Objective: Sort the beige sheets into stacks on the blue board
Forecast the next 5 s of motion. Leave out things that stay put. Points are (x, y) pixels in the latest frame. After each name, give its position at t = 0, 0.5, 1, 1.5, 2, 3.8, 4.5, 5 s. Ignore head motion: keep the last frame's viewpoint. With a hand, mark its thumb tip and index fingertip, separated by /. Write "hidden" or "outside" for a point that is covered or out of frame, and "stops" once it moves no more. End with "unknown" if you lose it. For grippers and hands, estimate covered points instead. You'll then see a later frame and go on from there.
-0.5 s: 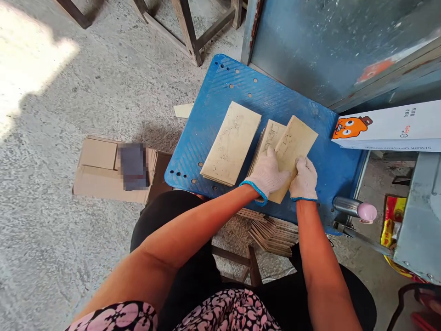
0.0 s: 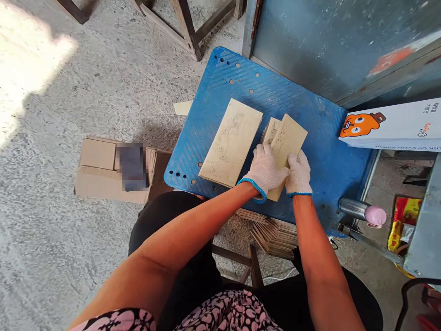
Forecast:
beige rectangular sheet: (284, 154) (279, 155) (278, 156) (278, 156) (278, 162) stops
beige rectangular sheet: hidden hidden hidden hidden hidden (277, 243) (295, 186) (280, 158)
left hand: (284, 171)/(271, 151) (280, 167)/(263, 146) (279, 165)/(262, 146) (278, 166)/(266, 142) (279, 169)/(271, 145) (268, 237)/(279, 225) (286, 171)/(287, 176) (273, 144)/(272, 147)
right hand: (290, 155)/(287, 149) (288, 151)/(285, 145) (286, 149)/(286, 146) (288, 147)/(286, 149) (313, 168)/(304, 168) (296, 242)/(292, 241) (329, 157)/(331, 156) (306, 132)/(308, 132)

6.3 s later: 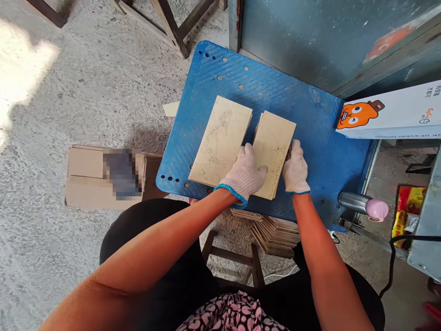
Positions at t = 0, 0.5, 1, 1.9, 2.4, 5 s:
left hand: (262, 168)/(252, 150) (265, 180)/(252, 161) (267, 178)/(253, 155) (273, 173)/(263, 146) (272, 170)/(266, 145) (288, 158)/(270, 138)
right hand: (288, 148)/(288, 143) (276, 157)/(283, 145) unknown

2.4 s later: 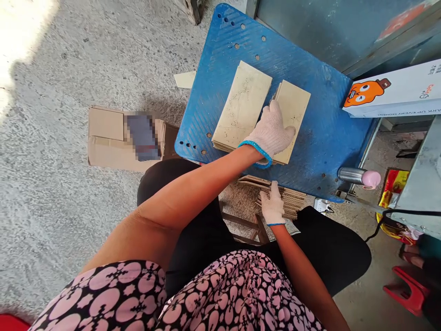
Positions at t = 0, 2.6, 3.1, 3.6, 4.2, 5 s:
beige sheet with dark speckles: hidden (297, 122) (288, 121) (290, 118) stops
left hand: (290, 130)/(284, 109) (301, 125)/(284, 107) (291, 122)/(270, 104) (294, 123)/(278, 98) (297, 126)/(281, 97) (299, 133)/(288, 111)

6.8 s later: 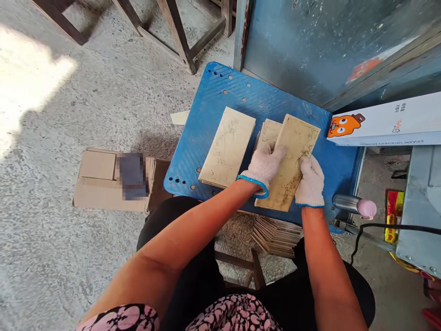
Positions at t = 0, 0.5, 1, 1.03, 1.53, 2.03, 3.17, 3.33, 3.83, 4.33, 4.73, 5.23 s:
beige sheet with dark speckles: (288, 163) (283, 152) (276, 154) (276, 154) (276, 155) (276, 157) (276, 157) (276, 157) (276, 157) hidden hidden hidden
beige sheet with dark speckles: hidden hidden hidden hidden hidden hidden (281, 211) (291, 197) (287, 166) (279, 157) stops
left hand: (286, 147)/(285, 148) (285, 154)/(270, 134) (280, 156)/(263, 137) (280, 156)/(263, 137) (270, 163)/(261, 138) (278, 157)/(270, 134) (270, 197)/(268, 197) (283, 194)/(276, 199) (277, 156)/(277, 164) (272, 151)/(271, 153) (274, 154)/(268, 156) (274, 154)/(267, 155)
right hand: (302, 158)/(299, 152) (292, 149)/(291, 144) (285, 147)/(287, 137) (284, 147)/(288, 137) (288, 147)/(290, 149) (262, 219)/(262, 206) unknown

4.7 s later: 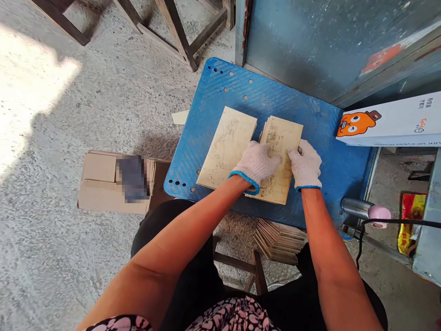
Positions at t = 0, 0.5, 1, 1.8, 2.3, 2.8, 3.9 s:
left hand: (277, 158)/(270, 160) (277, 158)/(270, 158) (283, 159)/(275, 154) (268, 262)/(269, 254) (248, 252)/(248, 240) (254, 270)/(254, 257) (258, 271)/(259, 266)

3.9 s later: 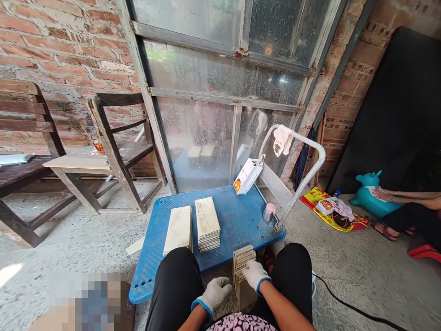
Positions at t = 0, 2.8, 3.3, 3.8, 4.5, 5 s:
beige rectangular sheet: hidden hidden hidden (250, 284) (253, 287) (254, 296)

